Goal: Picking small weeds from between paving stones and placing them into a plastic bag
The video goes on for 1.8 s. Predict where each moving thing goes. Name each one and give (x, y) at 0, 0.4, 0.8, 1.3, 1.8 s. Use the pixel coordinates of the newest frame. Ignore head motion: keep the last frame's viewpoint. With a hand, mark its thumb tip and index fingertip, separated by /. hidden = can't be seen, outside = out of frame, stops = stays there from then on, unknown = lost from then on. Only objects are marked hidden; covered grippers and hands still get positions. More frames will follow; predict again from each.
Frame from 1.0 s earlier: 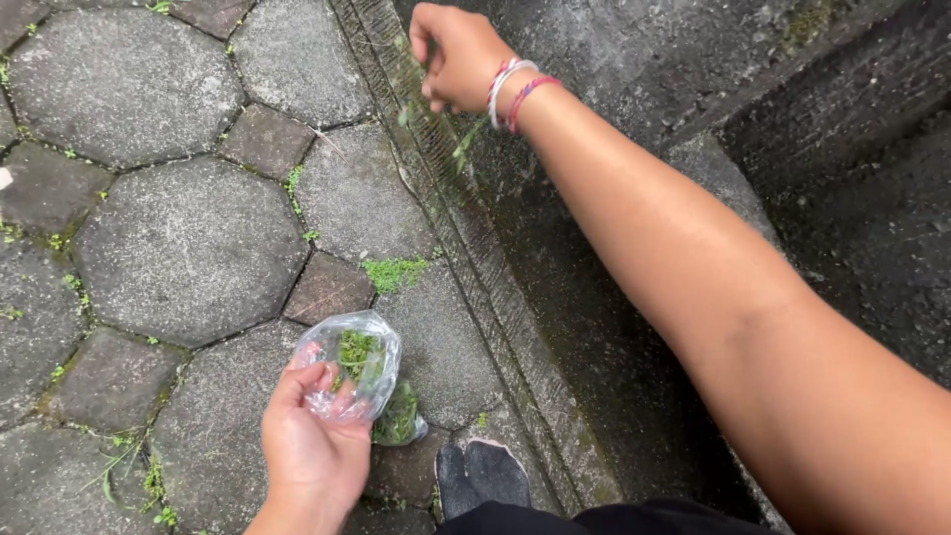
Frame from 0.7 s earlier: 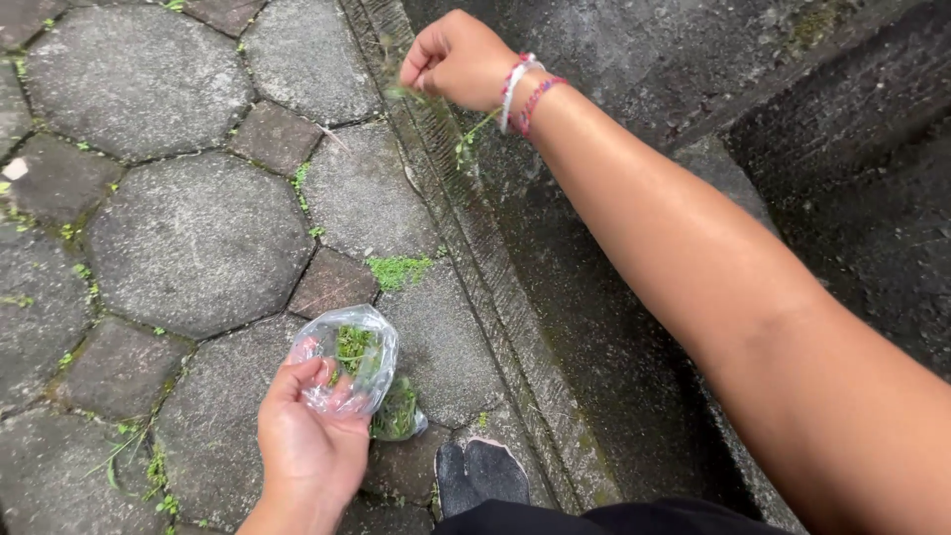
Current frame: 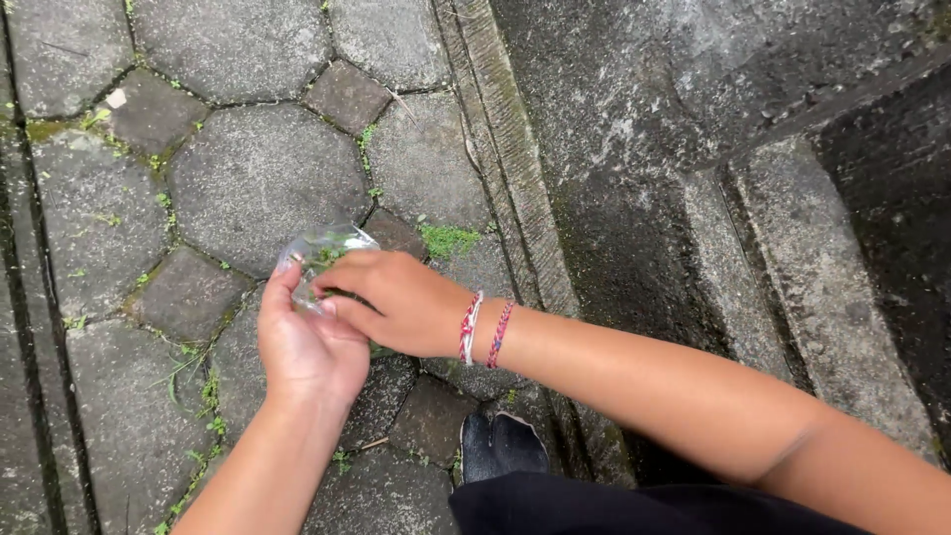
clear plastic bag with weeds: (322, 262) (336, 280) (333, 284) (338, 293) (339, 294)
small bunch of green weeds: (321, 265) (347, 271) hidden hidden hidden
left hand: (293, 259)/(302, 249) (323, 272)/(307, 265) (311, 292)/(296, 284) (316, 302)/(303, 286) (319, 306)/(308, 288)
right hand: (324, 302)/(314, 288) (328, 345)/(368, 298) (383, 213)/(374, 212) (431, 255)/(421, 235) (441, 242)/(434, 246)

